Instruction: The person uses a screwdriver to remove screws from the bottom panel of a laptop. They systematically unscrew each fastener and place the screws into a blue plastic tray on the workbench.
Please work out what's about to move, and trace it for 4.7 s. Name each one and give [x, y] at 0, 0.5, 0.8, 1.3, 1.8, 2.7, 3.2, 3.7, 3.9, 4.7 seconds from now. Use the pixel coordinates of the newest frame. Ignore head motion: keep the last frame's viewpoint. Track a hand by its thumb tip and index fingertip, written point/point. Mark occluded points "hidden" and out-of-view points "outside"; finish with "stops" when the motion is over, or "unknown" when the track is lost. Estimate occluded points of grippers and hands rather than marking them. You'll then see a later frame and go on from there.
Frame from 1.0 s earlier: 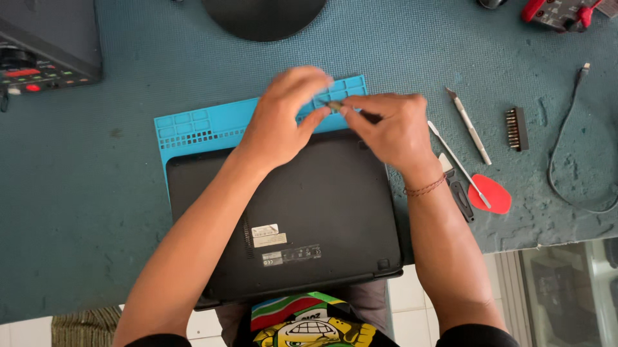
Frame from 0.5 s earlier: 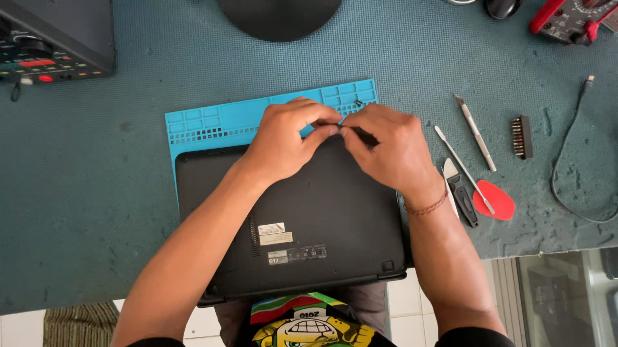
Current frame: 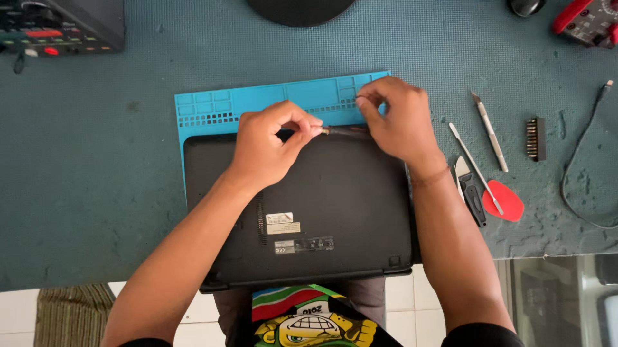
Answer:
black and red screwdriver: [351, 131] [326, 118] [319, 127] [331, 143] [336, 155] [338, 143] hidden hidden hidden [327, 144]
left hand: [318, 127]/[310, 132] [289, 107]/[264, 116] [282, 116]/[250, 126] [300, 131]/[298, 131] [306, 140]/[259, 157] [301, 132]/[307, 133] [307, 139]/[308, 144] [308, 143]/[309, 146] [304, 143]/[309, 143] [288, 135]/[291, 135]
right hand: [362, 100]/[362, 98] [363, 94]/[361, 81] [365, 94]/[363, 83] [356, 83]/[353, 84] [334, 125]/[330, 123] [315, 143]/[310, 132] [319, 141]/[315, 144] [318, 140]/[324, 145] [320, 138]/[322, 142] [376, 101]/[374, 101]

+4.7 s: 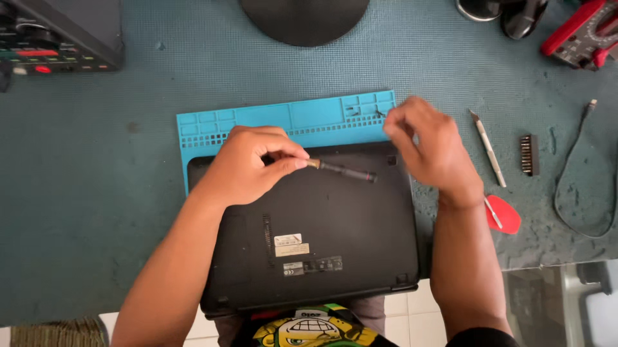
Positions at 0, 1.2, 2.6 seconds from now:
black and red screwdriver: [340, 170] [343, 180] [413, 251]
left hand: [301, 161]/[305, 161] [309, 170]/[314, 170] [273, 266]/[247, 233]
right hand: [387, 125]/[385, 126] [350, 137]/[354, 121] [327, 268]/[329, 267]

